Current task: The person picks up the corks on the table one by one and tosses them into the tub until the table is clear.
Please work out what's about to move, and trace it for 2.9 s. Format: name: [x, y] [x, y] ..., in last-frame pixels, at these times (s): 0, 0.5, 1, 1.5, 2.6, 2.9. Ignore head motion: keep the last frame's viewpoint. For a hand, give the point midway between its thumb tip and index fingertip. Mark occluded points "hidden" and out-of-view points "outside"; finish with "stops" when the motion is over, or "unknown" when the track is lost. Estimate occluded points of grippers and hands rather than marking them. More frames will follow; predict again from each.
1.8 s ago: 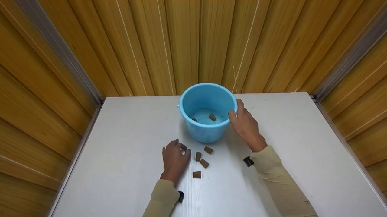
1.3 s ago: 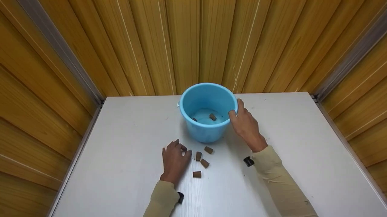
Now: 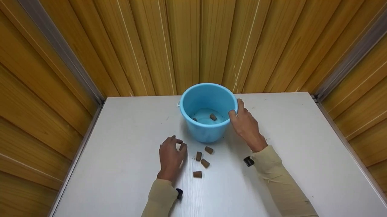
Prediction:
brown cork: [181, 146] [180, 138] [180, 130] [182, 123] [192, 114] [195, 112]
left hand: [186, 146] [185, 137] [185, 129] [188, 122] [198, 113] [201, 112]

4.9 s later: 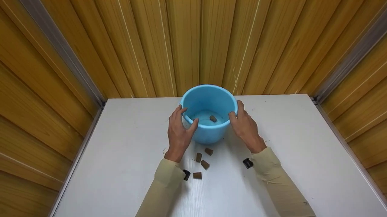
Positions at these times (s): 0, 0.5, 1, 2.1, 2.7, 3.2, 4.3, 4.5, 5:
left hand: [195, 115] [193, 118] [192, 126] [197, 148] [200, 153] [200, 154] stops

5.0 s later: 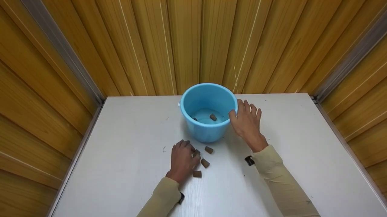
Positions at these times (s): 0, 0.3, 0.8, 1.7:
brown cork: [197, 153] [194, 149] [192, 139] [194, 122]
left hand: [199, 155] [197, 151] [194, 140] [196, 122]

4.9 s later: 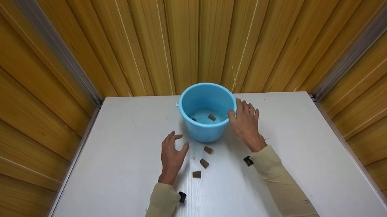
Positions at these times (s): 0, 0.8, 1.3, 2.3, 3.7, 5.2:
brown cork: [197, 174] [197, 174] [197, 174] [195, 172] [192, 157] [187, 125]
left hand: [188, 141] [195, 159] [201, 168] [202, 173] [196, 157] [192, 125]

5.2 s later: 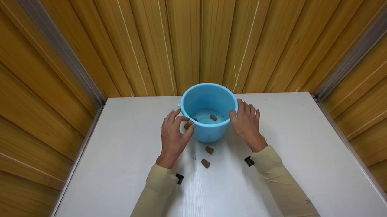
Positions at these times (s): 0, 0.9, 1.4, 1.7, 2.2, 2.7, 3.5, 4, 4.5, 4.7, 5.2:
brown cork: [188, 125] [192, 118] [194, 116] [195, 115] [195, 115] hidden hidden hidden hidden hidden hidden
left hand: [193, 125] [199, 117] [200, 115] [201, 115] [201, 115] [200, 115] [200, 118] [201, 124] [200, 131] [200, 133] [201, 136]

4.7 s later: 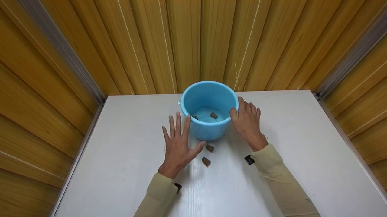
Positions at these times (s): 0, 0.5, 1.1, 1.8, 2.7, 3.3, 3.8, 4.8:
brown cork: [206, 162] [206, 162] [206, 162] [206, 162] [206, 162] [205, 164] [197, 156] [186, 136]
left hand: [201, 131] [202, 134] [206, 145] [210, 157] [207, 162] [209, 165] [201, 158] [190, 137]

